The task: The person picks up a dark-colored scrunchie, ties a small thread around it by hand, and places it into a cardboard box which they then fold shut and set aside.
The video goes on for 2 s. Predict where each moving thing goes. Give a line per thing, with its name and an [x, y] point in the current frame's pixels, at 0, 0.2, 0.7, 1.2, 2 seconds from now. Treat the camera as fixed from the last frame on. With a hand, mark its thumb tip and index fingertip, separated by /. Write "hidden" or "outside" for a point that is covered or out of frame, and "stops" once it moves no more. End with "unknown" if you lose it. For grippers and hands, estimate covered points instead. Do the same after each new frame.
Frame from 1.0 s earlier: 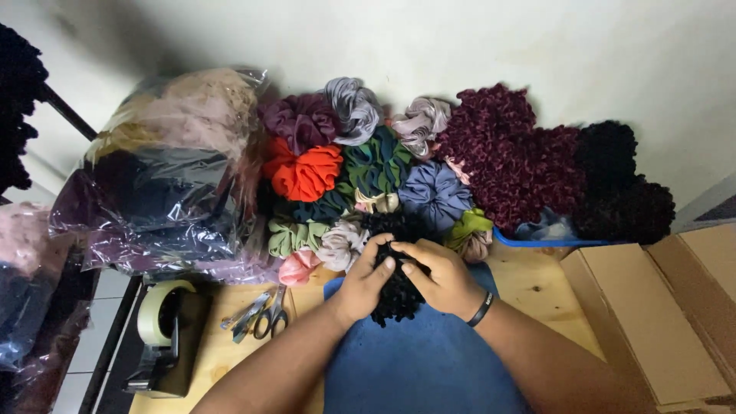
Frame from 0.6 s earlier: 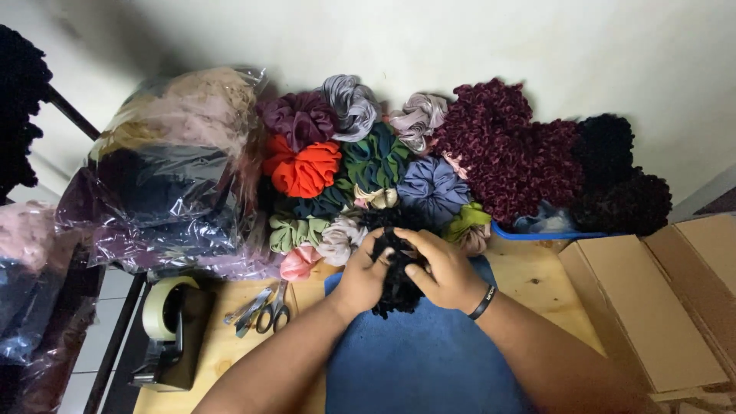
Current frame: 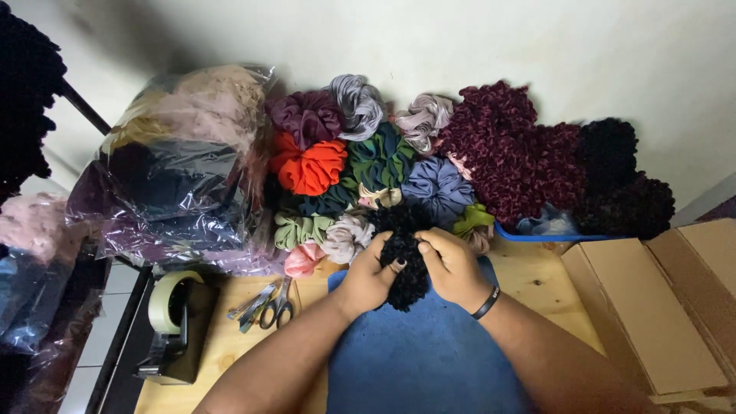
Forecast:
left hand: [404, 254]/[404, 233] [395, 248]/[399, 241] [403, 260]/[392, 263] [409, 258]/[405, 227] [403, 260]/[401, 232]

